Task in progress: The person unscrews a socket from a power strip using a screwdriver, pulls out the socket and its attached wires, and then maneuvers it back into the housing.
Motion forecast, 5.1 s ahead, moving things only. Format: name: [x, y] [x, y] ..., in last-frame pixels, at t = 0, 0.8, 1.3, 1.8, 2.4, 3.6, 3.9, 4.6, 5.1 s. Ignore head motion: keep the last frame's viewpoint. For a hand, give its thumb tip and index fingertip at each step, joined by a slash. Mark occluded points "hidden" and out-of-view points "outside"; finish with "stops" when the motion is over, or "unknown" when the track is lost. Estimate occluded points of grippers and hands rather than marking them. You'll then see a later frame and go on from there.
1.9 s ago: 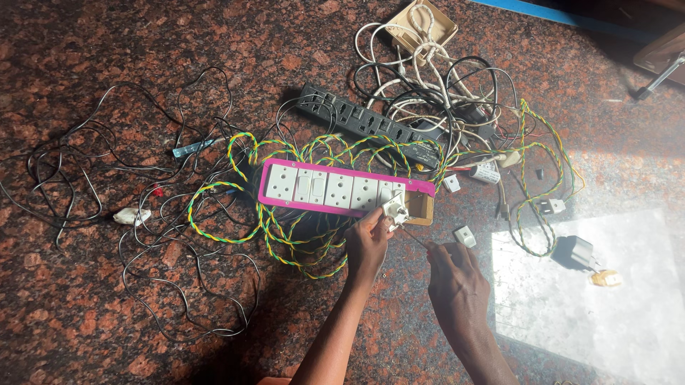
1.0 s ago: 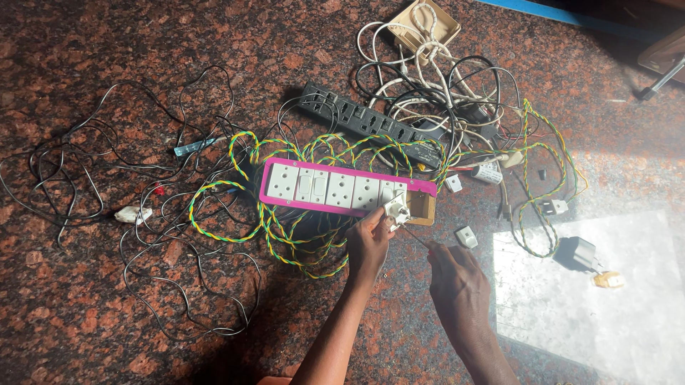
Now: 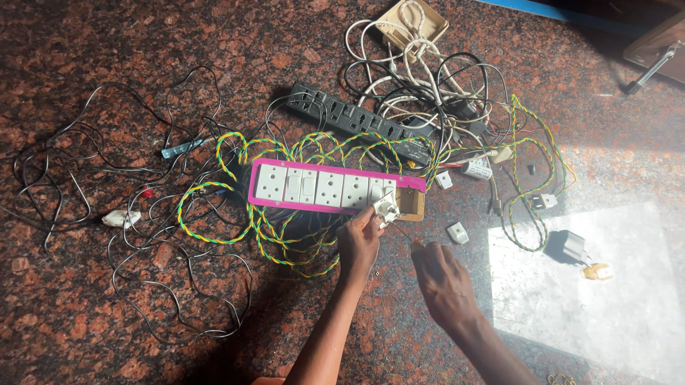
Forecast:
right hand: [427, 264]/[415, 243] [416, 248]/[416, 238] [419, 251]/[418, 236] [418, 246]/[404, 243] [416, 252]/[412, 237] [417, 246]/[410, 232] [416, 255]/[411, 247] stops

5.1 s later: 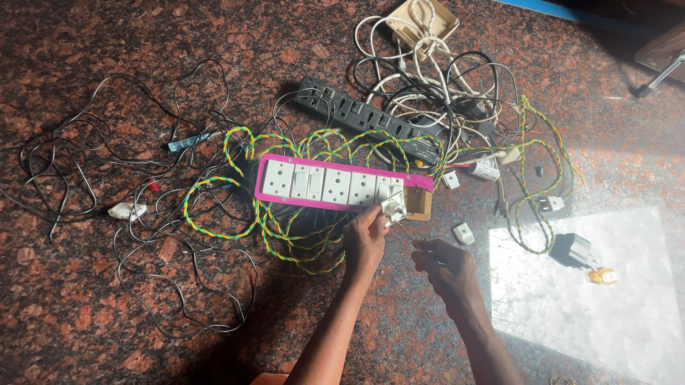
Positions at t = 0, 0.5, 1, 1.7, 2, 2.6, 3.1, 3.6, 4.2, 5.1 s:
red-handled screwdriver: [418, 245] [418, 245] [407, 244] [421, 223] [414, 227] [425, 222] [412, 225] [416, 221] [423, 224] [417, 223]
right hand: [417, 256]/[417, 244] [427, 247]/[417, 246] [409, 265]/[408, 246] [406, 226]/[405, 232] [402, 231]/[409, 230] [411, 232]/[419, 227] [406, 231]/[411, 223] [408, 228]/[415, 224] [409, 230]/[421, 218] [407, 228]/[414, 224]

